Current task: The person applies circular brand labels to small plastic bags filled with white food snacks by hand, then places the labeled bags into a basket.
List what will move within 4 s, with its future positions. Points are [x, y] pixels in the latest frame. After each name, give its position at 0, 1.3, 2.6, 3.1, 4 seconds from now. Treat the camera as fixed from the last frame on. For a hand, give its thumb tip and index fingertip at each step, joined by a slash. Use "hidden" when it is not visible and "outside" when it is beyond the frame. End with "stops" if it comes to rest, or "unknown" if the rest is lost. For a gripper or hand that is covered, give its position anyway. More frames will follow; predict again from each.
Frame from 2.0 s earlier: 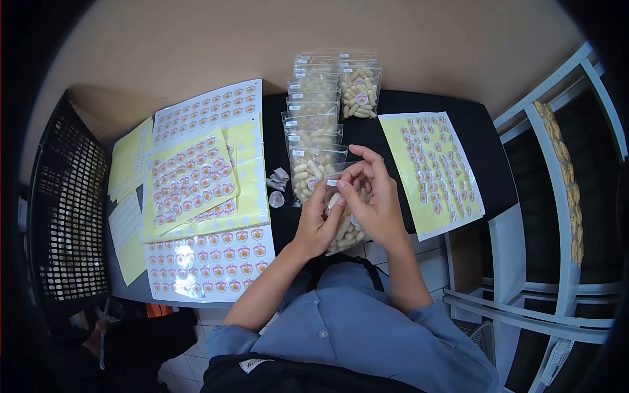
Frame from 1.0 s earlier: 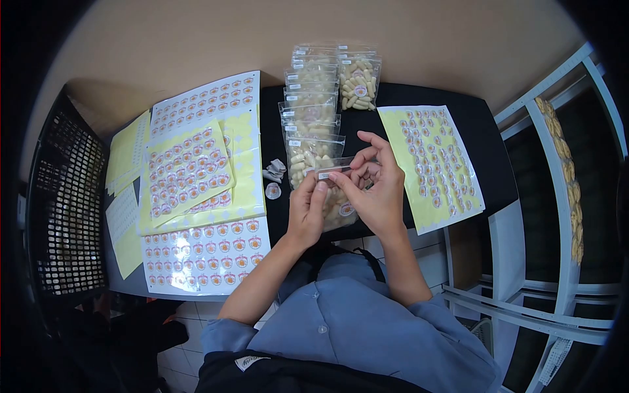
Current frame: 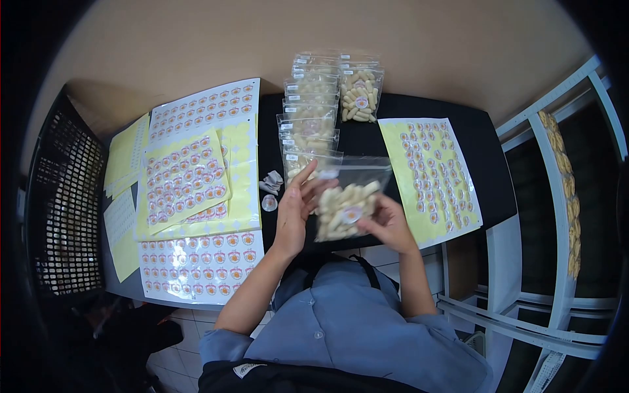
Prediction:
clear bag of white snacks: [350, 200] [359, 108] stops
left hand: [298, 184]/[316, 170] [347, 238]/[354, 218] [58, 246]/[63, 230] unknown
right hand: [356, 220]/[356, 199] [357, 117]/[370, 109] [310, 174]/[318, 161] [205, 262]/[195, 249] [203, 245]/[196, 238]

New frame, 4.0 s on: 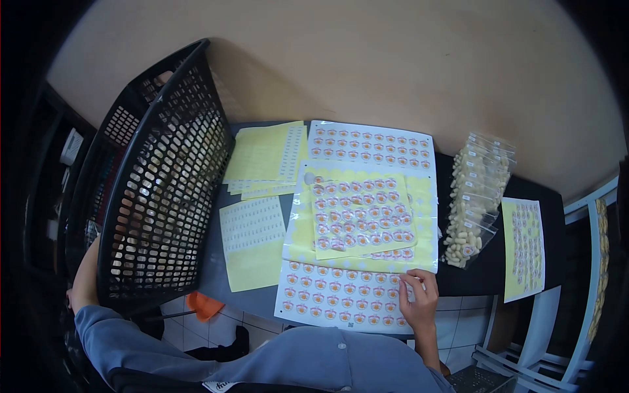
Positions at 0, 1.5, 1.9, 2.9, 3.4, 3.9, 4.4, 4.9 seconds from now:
clear bag of long white snacks: hidden [561, 225] [543, 261] [505, 282] [506, 289] stops
left hand: [167, 176]/[173, 168] [523, 263]/[548, 263] [513, 289]/[536, 287] [510, 265]/[510, 262] [512, 275]/[513, 272] [513, 275]/[512, 274] [512, 277]/[513, 266] [512, 274]/[512, 260]
right hand: [404, 284]/[406, 278] [556, 280]/[553, 236] [556, 256]/[553, 244] [516, 271]/[519, 264] [518, 277]/[517, 274] stops

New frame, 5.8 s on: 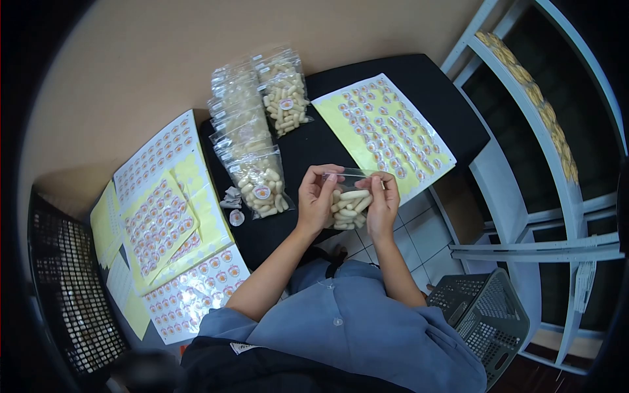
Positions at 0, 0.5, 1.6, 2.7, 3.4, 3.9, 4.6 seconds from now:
clear bag of long white snacks: [349, 200] [357, 200] [348, 209] [325, 203] [334, 180] [287, 194] [283, 185]
left hand: [333, 175]/[334, 171] [352, 192]/[351, 190] [351, 204]/[346, 196] [312, 184]/[303, 183] [327, 177]/[322, 176] [257, 184]/[261, 184] [261, 180]/[265, 180]
right hand: [376, 177]/[371, 178] [372, 197]/[374, 190] [365, 199]/[366, 198] [356, 202]/[384, 191] [222, 286]/[211, 279] [182, 287]/[172, 279] [188, 223]/[187, 220]

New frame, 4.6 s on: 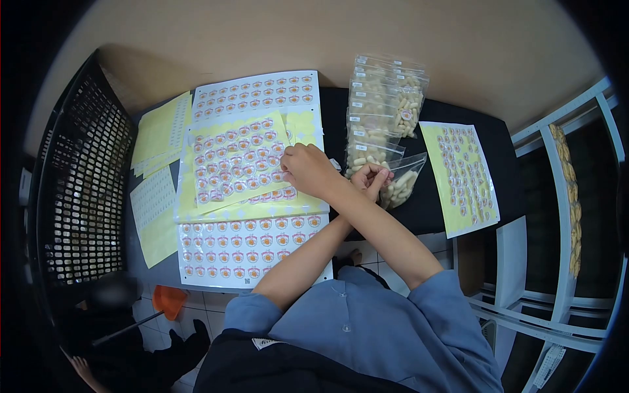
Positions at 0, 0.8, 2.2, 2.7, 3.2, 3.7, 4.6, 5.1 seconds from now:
clear bag of long white snacks: [401, 183] [402, 183] [410, 189] [408, 201] [408, 199] [409, 189] [406, 198] [403, 195]
round brand sticker: hidden hidden [450, 185] [421, 201] [417, 200] [418, 192] [404, 204] [403, 199]
left hand: [385, 169]/[386, 171] [387, 171]/[388, 173] [405, 206]/[402, 181] [408, 212]/[406, 188] [407, 212]/[404, 186] [402, 198]/[397, 178] [402, 199]/[400, 189] [398, 192]/[394, 187]
right hand: [289, 173]/[289, 169] [287, 172]/[286, 173] [451, 192]/[465, 178] [428, 194]/[420, 165] [423, 191]/[414, 168] [419, 191]/[446, 161] [413, 197]/[437, 177] [408, 204]/[437, 177]

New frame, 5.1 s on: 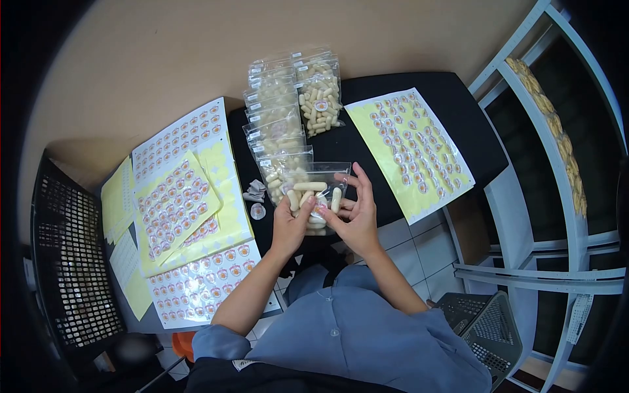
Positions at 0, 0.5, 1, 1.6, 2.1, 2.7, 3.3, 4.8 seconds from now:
clear bag of long white snacks: [318, 199] [319, 201] [316, 196] [312, 185] [323, 196] [321, 244] [178, 306] [289, 201]
yellow sheet of small white labels: [130, 273] [130, 273] [130, 273] [130, 273] [130, 273] [130, 273] [130, 273] [365, 124]
round brand sticker: [319, 203] [318, 210] [316, 206] [317, 193] [321, 207] [312, 272] hidden [283, 206]
left hand: [312, 198]/[312, 192] [313, 201]/[313, 194] [310, 197]/[311, 190] [308, 196]/[307, 183] [312, 201]/[312, 183] [305, 265]/[320, 235] [168, 313]/[166, 288] [260, 197]/[276, 189]
right hand: [324, 209]/[355, 166] [326, 111]/[326, 105] [321, 112]/[321, 99] [329, 216]/[330, 181] [338, 229]/[332, 206] [245, 257]/[231, 248] [177, 273]/[164, 259] [389, 133]/[397, 134]

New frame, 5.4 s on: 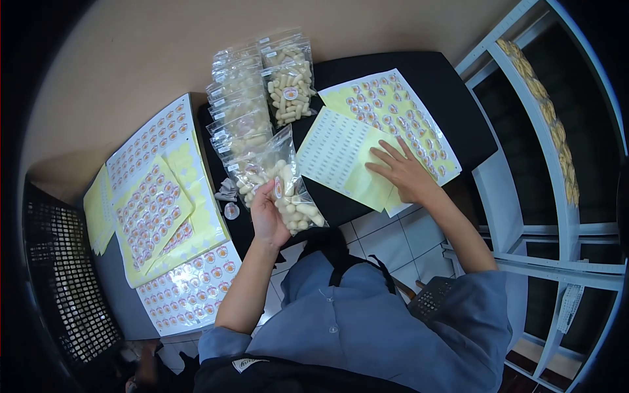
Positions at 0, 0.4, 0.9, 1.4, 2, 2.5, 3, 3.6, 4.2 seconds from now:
clear bag of long white snacks: [283, 187] [299, 182] [299, 179] [302, 179] [333, 200] [331, 205] [332, 208] [324, 212] [323, 205]
round brand sticker: [278, 188] [293, 185] [295, 182] [297, 182] [335, 206] hidden hidden hidden [326, 216]
small white label: hidden hidden hidden hidden hidden [322, 183] [325, 186] [316, 194] [296, 188]
left hand: [268, 179]/[284, 171] [281, 177]/[298, 170] [280, 173]/[294, 162] [283, 176]/[296, 168] [325, 193]/[326, 177] [325, 196]/[331, 181] [320, 195]/[330, 185] [309, 194]/[320, 193] [302, 187]/[307, 184]
right hand: [394, 182]/[375, 169] [348, 197]/[352, 182] [348, 196]/[349, 186] [348, 196]/[348, 190] [372, 181]/[371, 177] [332, 185]/[342, 161] [332, 186]/[346, 164] [333, 197]/[348, 176] [377, 185]/[408, 168]

